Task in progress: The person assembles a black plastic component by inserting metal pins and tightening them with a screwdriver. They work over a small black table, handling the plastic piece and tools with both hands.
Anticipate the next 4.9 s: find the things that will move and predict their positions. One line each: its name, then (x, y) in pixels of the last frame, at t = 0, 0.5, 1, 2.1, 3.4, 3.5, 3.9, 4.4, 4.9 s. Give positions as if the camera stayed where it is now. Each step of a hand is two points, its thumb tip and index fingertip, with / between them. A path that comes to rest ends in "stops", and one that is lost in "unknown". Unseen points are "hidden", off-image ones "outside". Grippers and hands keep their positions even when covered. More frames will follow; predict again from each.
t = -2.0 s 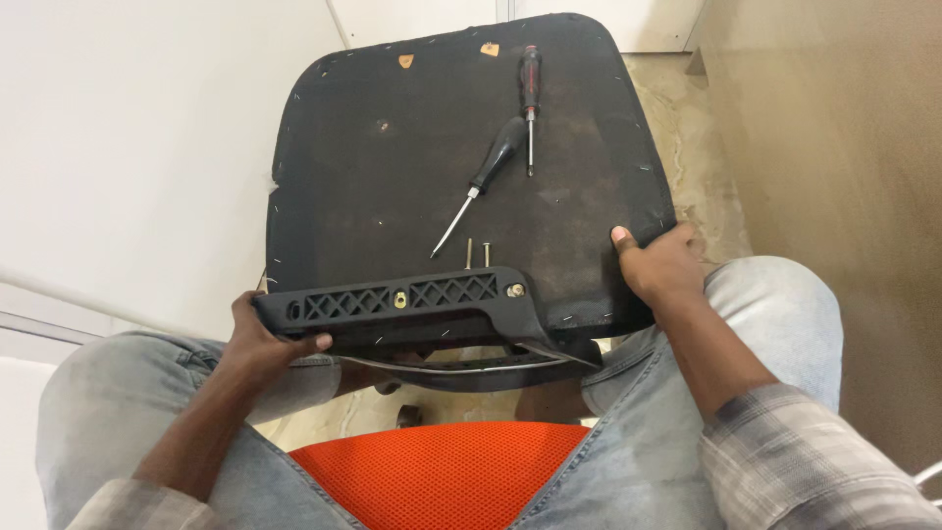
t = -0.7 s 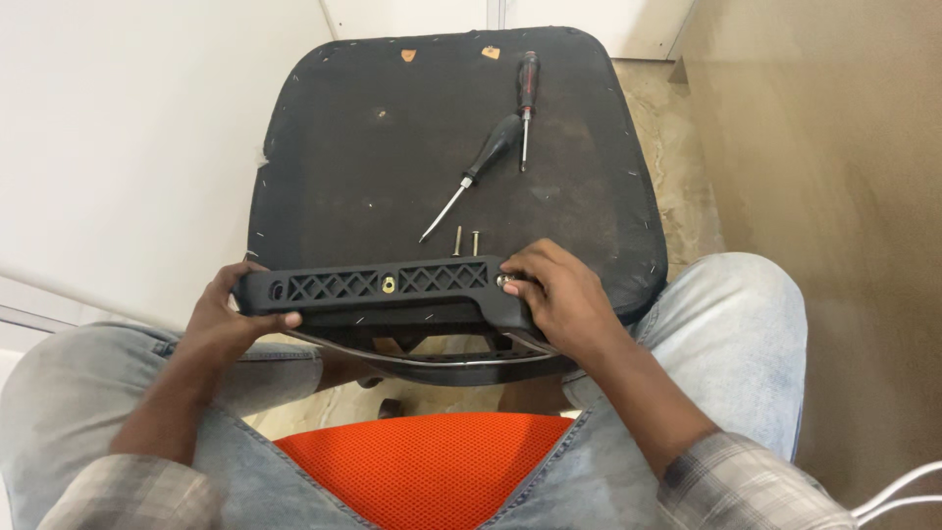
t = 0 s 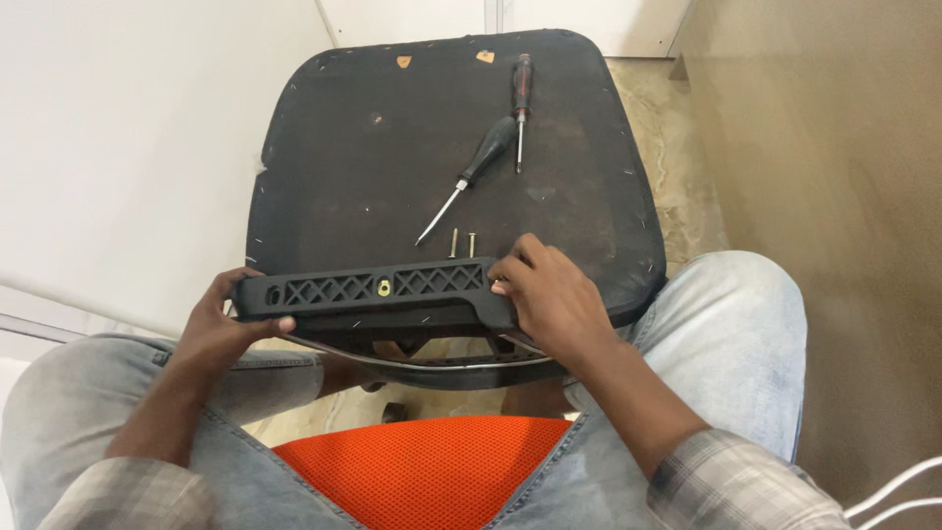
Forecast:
right hand: (487, 286)/(490, 269) (480, 291)/(488, 273) (484, 276)/(514, 272) (491, 280)/(503, 277) (493, 272)/(492, 272) (492, 274)/(493, 275) (492, 276)/(506, 273) (515, 293)/(494, 281) (494, 288)/(506, 282)

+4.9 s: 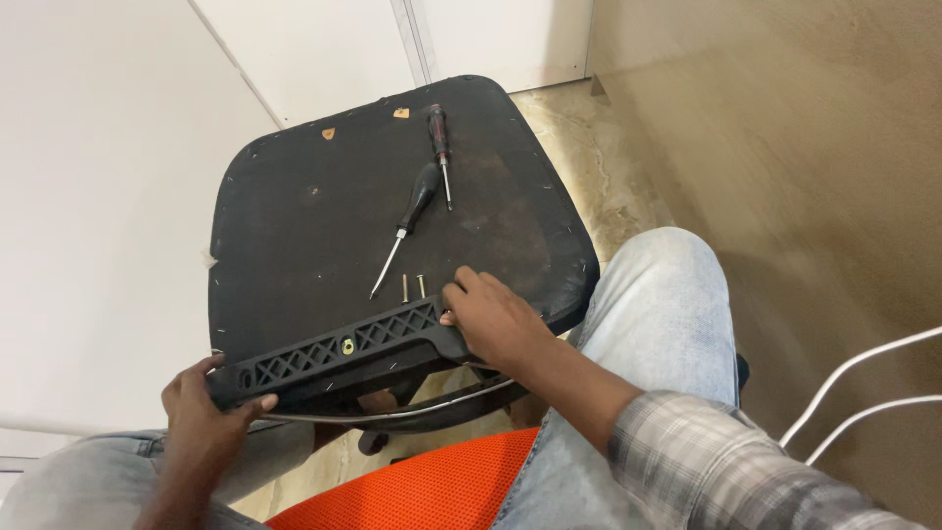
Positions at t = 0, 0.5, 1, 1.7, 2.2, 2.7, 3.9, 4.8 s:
left hand: (273, 396)/(215, 363) (425, 379)/(403, 315) (407, 362)/(390, 309) (400, 354)/(381, 306) (417, 352)/(389, 298) (407, 353)/(388, 302) (410, 357)/(388, 313) (405, 347)/(386, 304)
right hand: (442, 318)/(454, 310) (454, 319)/(451, 307) (469, 333)/(449, 311) (442, 320)/(456, 309) (452, 321)/(453, 305) (441, 314)/(453, 298) (441, 312)/(446, 306) (421, 306)/(450, 307)

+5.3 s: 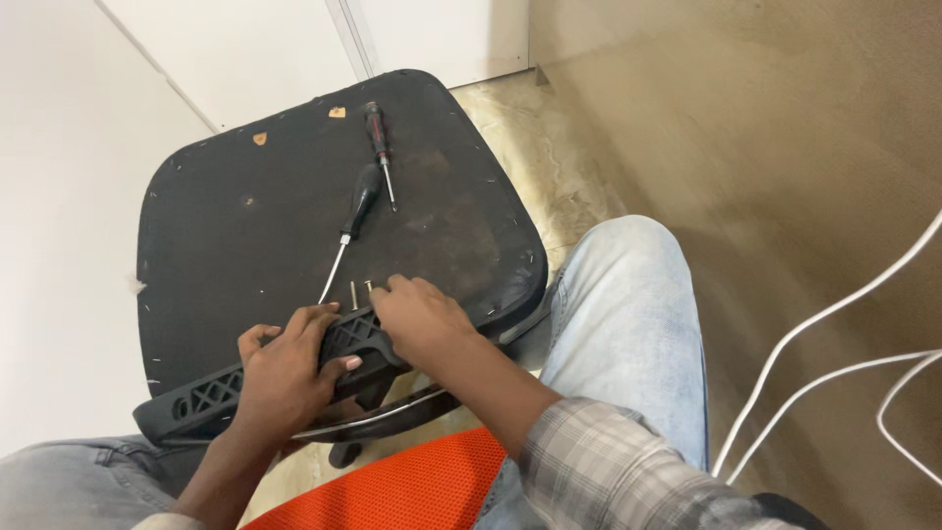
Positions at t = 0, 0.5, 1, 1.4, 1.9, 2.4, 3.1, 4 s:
right hand: (393, 329)/(381, 312) (361, 317)/(394, 317) (385, 322)/(386, 304) (383, 338)/(381, 322) (375, 326)/(382, 307) (403, 336)/(384, 314) (386, 330)/(387, 309) (385, 337)/(382, 318)

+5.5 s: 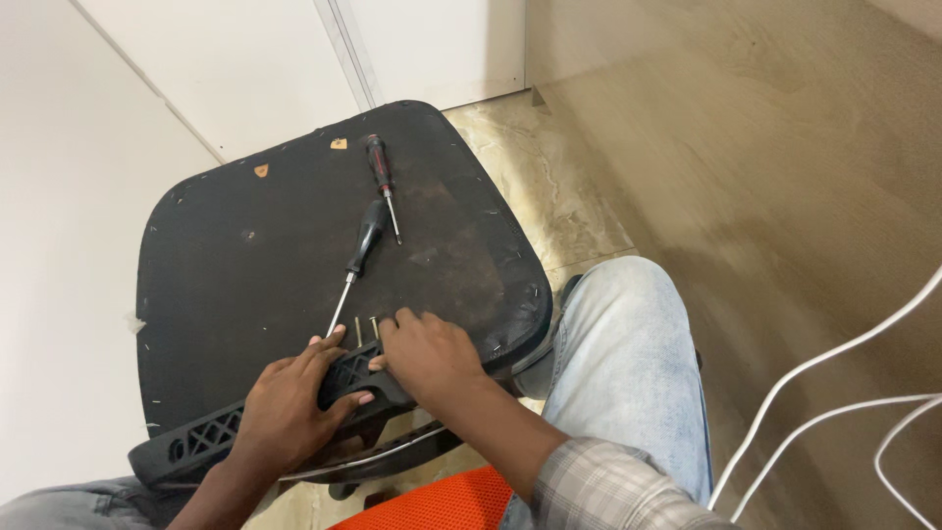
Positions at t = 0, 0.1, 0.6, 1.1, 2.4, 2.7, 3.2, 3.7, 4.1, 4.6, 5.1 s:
right hand: (373, 368)/(397, 343) (377, 372)/(396, 344) (398, 366)/(391, 348) (406, 368)/(397, 355) (402, 381)/(398, 363) (411, 396)/(400, 369) (409, 392)/(406, 376) (382, 382)/(403, 353) (400, 389)/(394, 359) (410, 387)/(397, 360) (401, 385)/(389, 361)

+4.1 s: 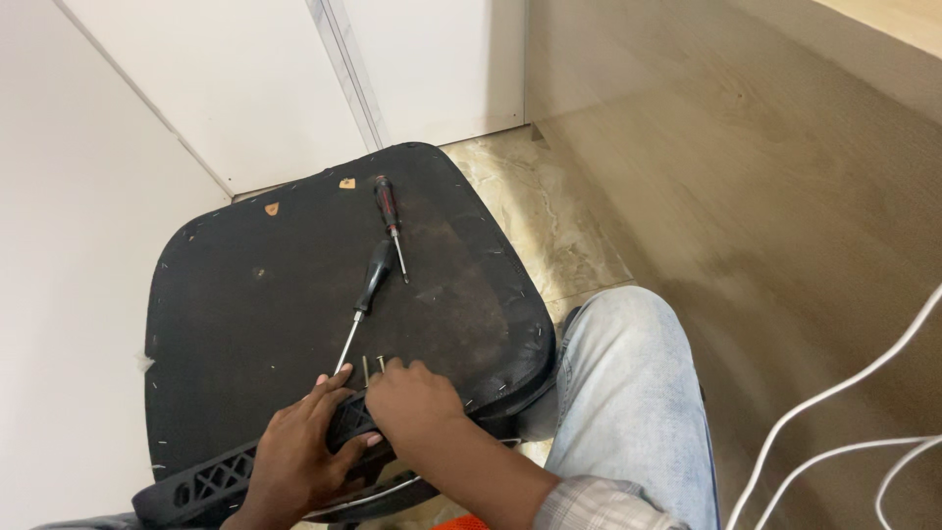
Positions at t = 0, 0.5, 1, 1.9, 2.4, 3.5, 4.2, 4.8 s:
right hand: (404, 426)/(397, 395) (414, 425)/(401, 396) (405, 423)/(392, 397) (415, 426)/(410, 396) (400, 420)/(401, 392) (398, 409)/(395, 386) (389, 408)/(404, 399) (398, 395)/(406, 394)

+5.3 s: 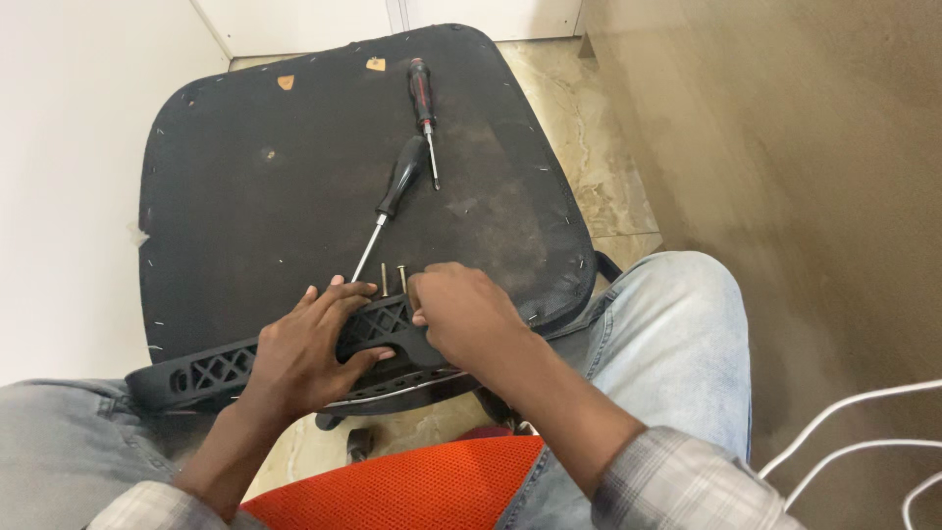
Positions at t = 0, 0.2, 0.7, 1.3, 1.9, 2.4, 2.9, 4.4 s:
right hand: (422, 313)/(426, 312) (425, 313)/(423, 304) (419, 325)/(412, 307) (389, 304)/(432, 312) (435, 323)/(422, 308) (437, 335)/(416, 315) (434, 329)/(419, 311) (429, 329)/(420, 303)

